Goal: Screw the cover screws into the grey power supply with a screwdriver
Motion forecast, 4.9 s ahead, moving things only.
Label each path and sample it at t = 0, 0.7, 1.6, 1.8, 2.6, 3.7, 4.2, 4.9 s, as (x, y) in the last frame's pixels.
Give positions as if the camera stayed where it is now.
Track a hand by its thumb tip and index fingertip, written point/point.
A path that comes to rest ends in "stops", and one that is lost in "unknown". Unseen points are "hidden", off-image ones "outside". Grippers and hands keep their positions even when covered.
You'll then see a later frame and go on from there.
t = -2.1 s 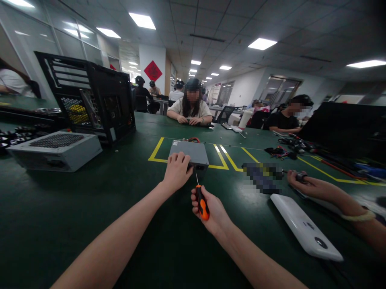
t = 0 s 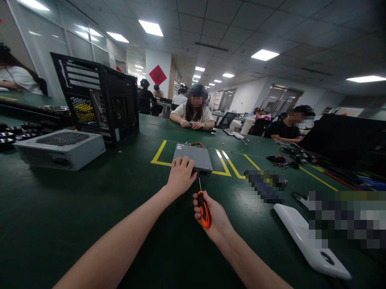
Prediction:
orange and black screwdriver: (203, 207) (204, 207) (202, 207) (203, 208) (203, 206) (205, 206) (217, 220) (264, 231)
left hand: (195, 172)/(193, 167) (196, 171)/(194, 167) (196, 172)/(193, 166) (196, 171)/(193, 166) (196, 172)/(194, 166) (196, 172)/(194, 166) (194, 172)/(195, 165) (184, 194)/(186, 196)
right hand: (203, 191)/(196, 196) (202, 191)/(199, 195) (202, 192)/(197, 196) (201, 191)/(198, 196) (203, 191)/(198, 195) (202, 192)/(200, 196) (217, 209)/(209, 206) (264, 234)/(265, 220)

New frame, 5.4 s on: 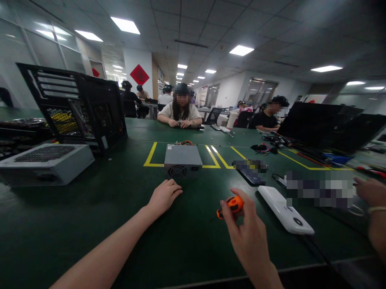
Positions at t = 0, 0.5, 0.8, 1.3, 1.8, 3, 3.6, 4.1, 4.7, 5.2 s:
orange and black screwdriver: (228, 209) (221, 191) (209, 172) (216, 178) (208, 189) (200, 208) (197, 227) (206, 201) (204, 198) (205, 196)
left hand: (180, 191)/(182, 191) (180, 189)/(182, 189) (180, 189)/(183, 188) (181, 189)/(183, 184) (184, 191)/(185, 190) (180, 190)/(182, 189) (183, 189)/(187, 184) (181, 188)/(184, 185) (181, 190)/(184, 186) (182, 171)/(185, 163)
right hand: (221, 205)/(228, 190) (214, 190)/(224, 176) (201, 174)/(211, 163) (207, 177)/(222, 165) (200, 189)/(212, 178) (194, 208)/(197, 214) (194, 245)/(191, 231) (202, 212)/(201, 202) (200, 208)/(199, 198) (201, 204)/(200, 198)

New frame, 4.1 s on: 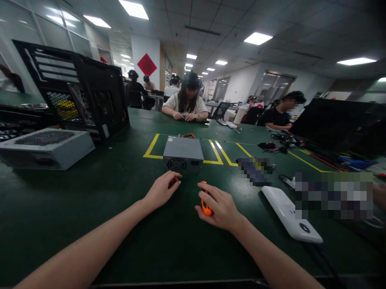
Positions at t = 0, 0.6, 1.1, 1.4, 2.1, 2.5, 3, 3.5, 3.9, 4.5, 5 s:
left hand: (179, 182)/(182, 178) (179, 183)/(182, 180) (181, 164)/(185, 155) (183, 165)/(186, 154) (179, 169)/(182, 155) (179, 169)/(183, 155) (180, 171)/(185, 154) (180, 171)/(184, 154) (180, 171)/(184, 154) (186, 178)/(196, 168) (187, 177)/(197, 167)
right hand: (199, 209)/(198, 197) (197, 204)/(197, 193) (199, 200)/(198, 194) (201, 197)/(202, 192) (194, 202)/(197, 196) (193, 204)/(195, 200) (192, 205)/(194, 194) (192, 206)/(194, 199) (191, 206)/(194, 201) (197, 202)/(198, 198) (199, 199)/(200, 192)

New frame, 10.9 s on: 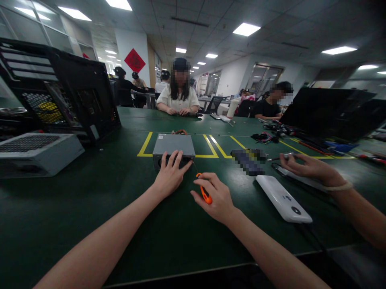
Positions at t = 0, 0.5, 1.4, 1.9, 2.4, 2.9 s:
orange and black screwdriver: (203, 187) (202, 188) (196, 188) stops
left hand: (182, 173)/(192, 161) (183, 173)/(192, 162) (185, 174)/(192, 165) (185, 173)/(192, 164) (178, 169)/(184, 166) (175, 166)/(183, 160)

